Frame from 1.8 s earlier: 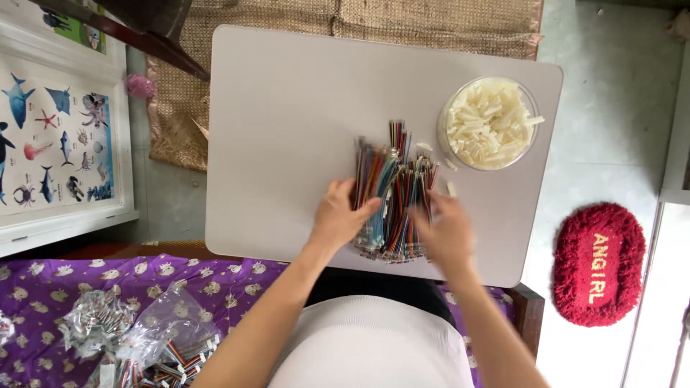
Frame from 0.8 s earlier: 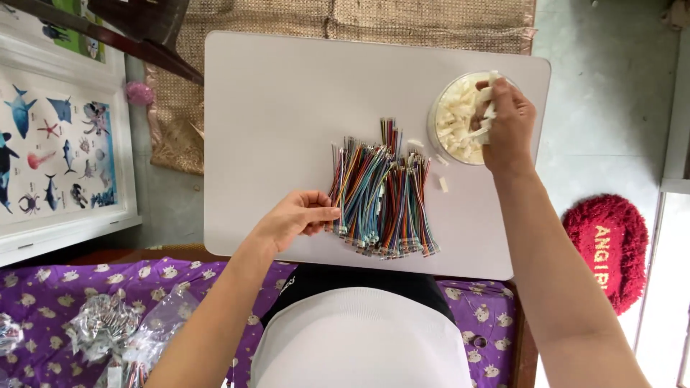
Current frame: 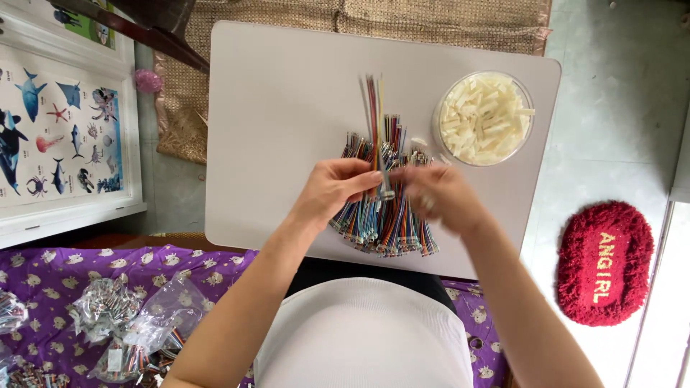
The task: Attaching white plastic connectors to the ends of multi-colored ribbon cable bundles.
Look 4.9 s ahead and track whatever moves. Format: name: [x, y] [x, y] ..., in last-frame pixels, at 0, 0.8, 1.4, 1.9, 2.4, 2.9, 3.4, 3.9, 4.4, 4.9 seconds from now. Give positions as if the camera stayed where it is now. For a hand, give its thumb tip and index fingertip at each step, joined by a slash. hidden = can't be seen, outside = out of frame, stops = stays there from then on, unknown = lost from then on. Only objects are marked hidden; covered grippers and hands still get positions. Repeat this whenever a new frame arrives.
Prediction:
handful of white plastic connectors: [427, 203] hidden hidden [423, 213] [421, 215] [418, 217] [420, 223] [419, 230] [428, 222] [432, 222]
multi-colored ribbon cable: [377, 138] [384, 135] [362, 202] [359, 229] [343, 229] [376, 199] [369, 203] [369, 212] [336, 223] [337, 223]
left hand: [379, 178]/[382, 176] [394, 189]/[403, 180] [385, 150]/[392, 152] [394, 198]/[397, 197] [391, 194]/[393, 194] [379, 201]/[388, 203] [375, 212]/[379, 214] [377, 216]/[382, 218] stops
right hand: [409, 170]/[396, 181] [390, 199]/[391, 203] [398, 205]/[389, 211] [394, 169]/[391, 194] [398, 174]/[391, 172] [400, 193]/[383, 168] [396, 197]/[391, 194] [397, 202]/[384, 195] [395, 211]/[387, 198] [398, 218]/[392, 202]

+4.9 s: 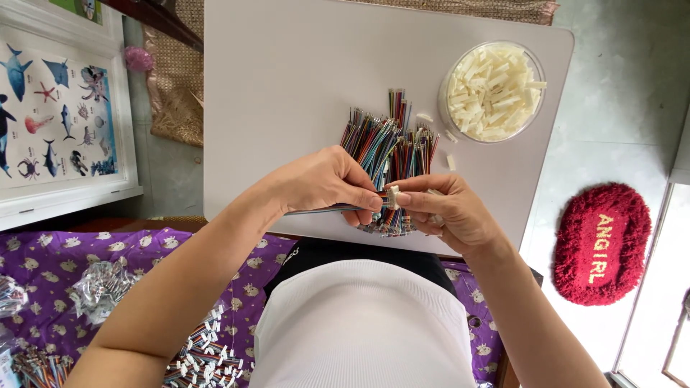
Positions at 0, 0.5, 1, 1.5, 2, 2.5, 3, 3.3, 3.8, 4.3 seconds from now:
handful of white plastic connectors: [436, 207] [433, 196] [429, 196] [425, 195] [422, 193] [423, 181] [422, 192] [413, 187] hidden hidden
multi-colored ribbon cable: [337, 208] [337, 205] [337, 203] [373, 189] [372, 182] [372, 166] [303, 114] [292, 141] stops
multi-colored ribbon cable: hidden hidden hidden hidden hidden hidden hidden [337, 174] [372, 133] [371, 122]
left hand: [379, 207]/[381, 207] [377, 206]/[379, 205] [374, 201]/[375, 203] [373, 197]/[370, 211] [373, 191]/[373, 202] [374, 176]/[368, 187] [309, 121]/[308, 122] [349, 155]/[336, 156] [390, 177]/[392, 184] [390, 137]/[400, 141]
right hand: [401, 203]/[394, 186] [399, 199]/[394, 187] [391, 200]/[391, 187] [387, 195]/[388, 185] [385, 189]/[385, 181] [386, 173]/[387, 166] [411, 148]/[407, 154] [395, 150]/[385, 159] [376, 196]/[368, 189] [381, 195]/[373, 195]

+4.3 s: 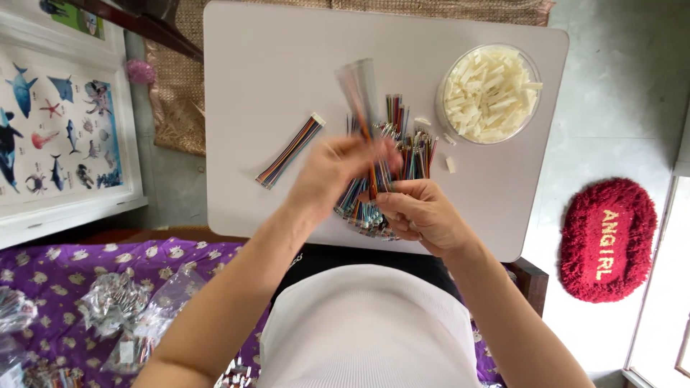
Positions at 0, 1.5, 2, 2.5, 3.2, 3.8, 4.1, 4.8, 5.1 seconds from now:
handful of white plastic connectors: hidden [421, 203] [417, 208] [418, 207] [419, 212] [421, 211] [430, 222] stops
multi-colored ribbon cable: [367, 129] [351, 211] [347, 219] [348, 219] [344, 222] [350, 212] [328, 221] stops
left hand: [386, 144]/[396, 147] [394, 175]/[399, 180] [389, 185]/[397, 188] [393, 182]/[397, 183] [380, 208]/[388, 206] [379, 204]/[387, 201] [372, 214]/[375, 214] stops
right hand: [379, 201]/[371, 201] [408, 153]/[396, 176] [401, 160]/[386, 173] [401, 159]/[391, 169] [401, 175]/[385, 170] [393, 202]/[385, 176] [398, 207]/[391, 193] stops

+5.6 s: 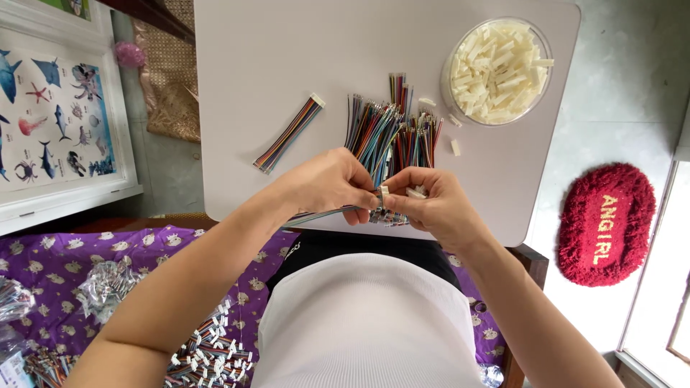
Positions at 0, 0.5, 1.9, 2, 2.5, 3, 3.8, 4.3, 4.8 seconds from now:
handful of white plastic connectors: [416, 194] [406, 198] [410, 226] [410, 228] hidden hidden [425, 205] [421, 210] [414, 200]
multi-colored ribbon cable: [326, 212] [362, 198] [293, 147] stops
multi-colored ribbon cable: hidden hidden [375, 147] [386, 145] [361, 153] [358, 218] [356, 215] [351, 215] [349, 211]
left hand: [375, 204]/[378, 205] [367, 207]/[367, 217] [377, 161]/[370, 165] [376, 173]/[383, 163] [360, 105]/[372, 106] [402, 184]/[408, 188] [397, 181]/[404, 186] [394, 181]/[399, 185] [385, 182]/[390, 184]
right hand: [385, 203]/[384, 192] [379, 204]/[373, 196] [369, 200]/[364, 209] [380, 198]/[372, 196] [372, 220]/[369, 220] [407, 154]/[399, 159] [409, 158]/[397, 170] [408, 155]/[392, 171] [416, 176]/[398, 168]

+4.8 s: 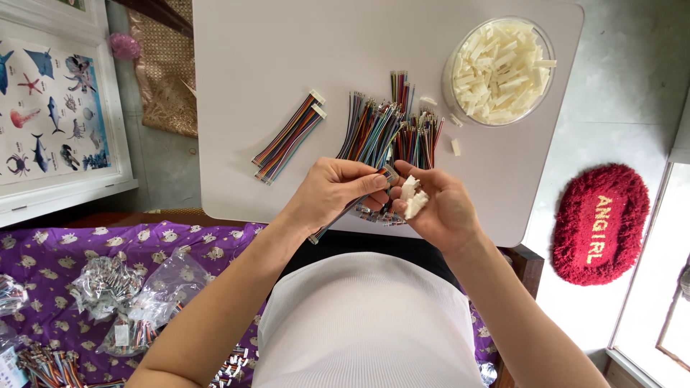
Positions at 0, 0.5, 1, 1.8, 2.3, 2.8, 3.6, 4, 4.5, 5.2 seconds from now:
handful of white plastic connectors: [413, 198] [421, 207] [434, 223] [437, 224] [430, 214] [423, 204] [416, 187] [417, 188] [438, 203] [399, 224]
multi-colored ribbon cable: [348, 208] [349, 216] [342, 216] [336, 212] [340, 212] [332, 214] [361, 180] [352, 180] [285, 121] [276, 132]
left hand: [385, 180]/[390, 182] [388, 198]/[394, 198] [387, 205]/[391, 206] [380, 208]/[381, 211] [382, 204]/[385, 209] [374, 207]/[376, 215] [376, 188]/[364, 197] [372, 181]/[372, 201] [306, 123]/[299, 105] [357, 179]/[367, 172]
right hand: [416, 174]/[397, 166] [406, 182]/[394, 170] [399, 203]/[389, 186] [398, 204]/[392, 188] [393, 197]/[394, 184] [388, 209]/[390, 196] [386, 184]/[388, 174] [385, 188]/[387, 178] [421, 159]/[412, 160] [370, 192]/[364, 192]

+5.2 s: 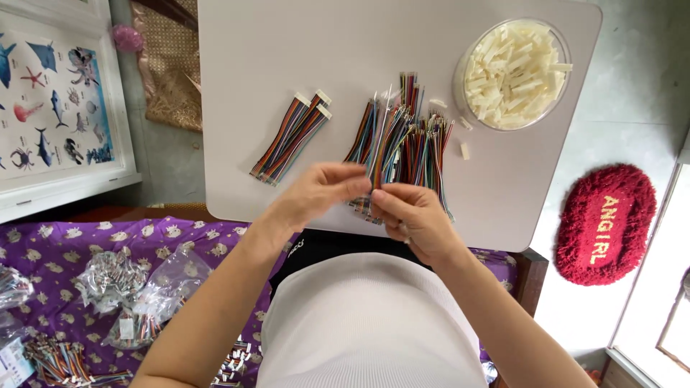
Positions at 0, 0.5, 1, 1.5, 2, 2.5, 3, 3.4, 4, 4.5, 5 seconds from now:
handful of white plastic connectors: [404, 228] hidden hidden hidden [440, 215] [434, 214] [425, 202] [424, 201] [427, 213] [427, 225] [440, 228]
multi-colored ribbon cable: [379, 151] [379, 134] [373, 151] [368, 229] [361, 223] [356, 221] [348, 216] [352, 227] [341, 222] [339, 224] [333, 222]
left hand: [363, 183]/[373, 175] [394, 189]/[383, 188] [382, 133]/[392, 135] [423, 192]/[420, 200] [406, 179]/[414, 186] [403, 180]/[409, 187] [389, 185]/[394, 189] [394, 211]/[400, 212] [384, 200]/[390, 202] [386, 208]/[391, 212] [384, 218]/[384, 220]
right hand: [376, 196]/[369, 196] [393, 205]/[379, 202] [392, 217]/[389, 223] [410, 170]/[402, 165] [423, 151]/[403, 167] [426, 167]/[398, 180] [424, 186]/[408, 167] [423, 160]/[396, 163] [411, 187]/[397, 181] [398, 204]/[390, 189] [404, 211]/[396, 194]

